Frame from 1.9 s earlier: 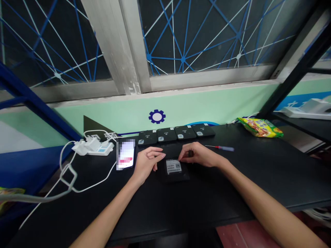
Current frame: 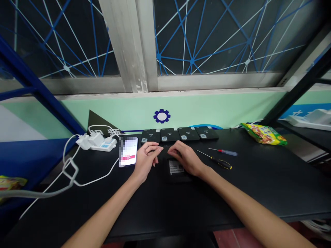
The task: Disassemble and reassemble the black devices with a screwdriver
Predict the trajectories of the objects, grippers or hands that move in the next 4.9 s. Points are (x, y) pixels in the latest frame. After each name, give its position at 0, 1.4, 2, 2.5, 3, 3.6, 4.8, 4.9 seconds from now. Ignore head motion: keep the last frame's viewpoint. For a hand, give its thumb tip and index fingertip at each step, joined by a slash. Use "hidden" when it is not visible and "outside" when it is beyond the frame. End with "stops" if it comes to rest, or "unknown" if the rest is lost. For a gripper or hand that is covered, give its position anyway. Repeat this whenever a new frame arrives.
black and yellow screwdriver: (221, 163) (221, 163) (221, 163) (221, 163) (221, 163) hidden (189, 139) (190, 139)
left hand: (164, 148)/(159, 146) (167, 151)/(161, 147) (164, 149)/(162, 146) (169, 159)/(166, 151) (168, 158)/(166, 151) (171, 159)/(167, 152) (172, 163)/(168, 152) (172, 163)/(168, 152)
right hand: (170, 152)/(168, 153) (169, 154)/(167, 152) (170, 153)/(169, 155) (173, 177)/(171, 178) (172, 177)/(168, 180) (190, 155)/(187, 152) (193, 131)/(189, 141) (193, 132)/(189, 143)

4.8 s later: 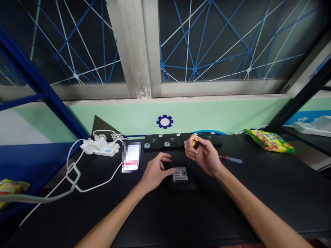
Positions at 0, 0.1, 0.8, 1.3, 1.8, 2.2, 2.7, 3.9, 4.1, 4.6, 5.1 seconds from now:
black and yellow screwdriver: (194, 145) (195, 145) (191, 152) (190, 153) (189, 152) (189, 153) (190, 152) (189, 154) (190, 155) (190, 154) (190, 152)
right hand: (197, 137)/(194, 148) (197, 138)/(193, 149) (193, 143)/(189, 150) (190, 145)/(188, 151) (187, 147)/(187, 148) (191, 143)/(185, 151) (191, 143)/(184, 151) (187, 146)/(187, 152) (186, 148)/(188, 152) (188, 144)/(185, 152) (189, 144)/(186, 150)

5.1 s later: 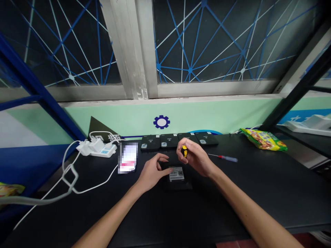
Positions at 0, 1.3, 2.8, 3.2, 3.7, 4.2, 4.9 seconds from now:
black device with white label: (177, 176) (176, 184) stops
left hand: (173, 170)/(169, 159) (177, 173)/(174, 161) (181, 181)/(180, 167) stops
right hand: (184, 144)/(181, 150) (187, 145)/(183, 157) (184, 145)/(180, 150) (183, 148)/(181, 151) (184, 146)/(179, 153) stops

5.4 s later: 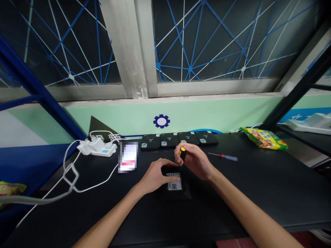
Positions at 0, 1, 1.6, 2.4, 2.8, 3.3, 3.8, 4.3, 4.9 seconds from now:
left hand: (180, 180)/(178, 167) (180, 180)/(179, 167) (180, 180)/(179, 167) (180, 180)/(178, 168) (179, 180)/(178, 167) (179, 180)/(178, 168) (178, 176)/(171, 159) (185, 190)/(182, 164) (186, 192)/(185, 167)
right hand: (183, 146)/(178, 155) (184, 144)/(179, 152) (184, 144)/(180, 154) (179, 150)/(180, 155) (179, 151)/(175, 154) (178, 152)/(181, 153) (184, 144)/(180, 160) (186, 143)/(183, 157) (188, 142)/(183, 153)

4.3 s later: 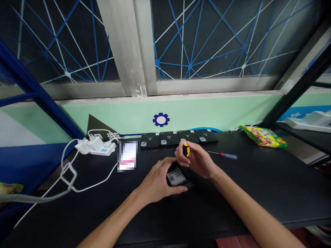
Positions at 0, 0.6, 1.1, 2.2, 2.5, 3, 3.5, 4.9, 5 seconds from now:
left hand: (185, 189)/(182, 163) (187, 190)/(185, 166) (174, 168)/(175, 163) (178, 171)/(184, 168) (177, 169)/(182, 166) stops
right hand: (186, 142)/(183, 156) (188, 141)/(183, 152) (184, 146)/(183, 149) (188, 141)/(184, 148) (184, 145)/(184, 148) (184, 145)/(184, 147) (184, 145)/(183, 147) (186, 142)/(178, 152) (183, 145)/(179, 154)

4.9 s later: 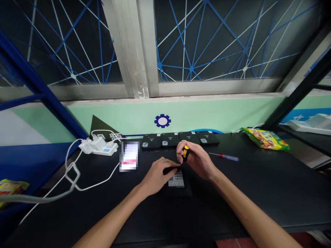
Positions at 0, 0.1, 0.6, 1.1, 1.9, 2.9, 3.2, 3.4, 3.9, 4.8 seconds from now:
right hand: (187, 143)/(179, 153) (184, 146)/(180, 154) (185, 143)/(182, 154) (186, 142)/(182, 150) (183, 145)/(179, 153) (183, 148)/(184, 150) (183, 146)/(183, 152) (181, 151)/(185, 150) (185, 146)/(184, 151) (183, 149)/(185, 149)

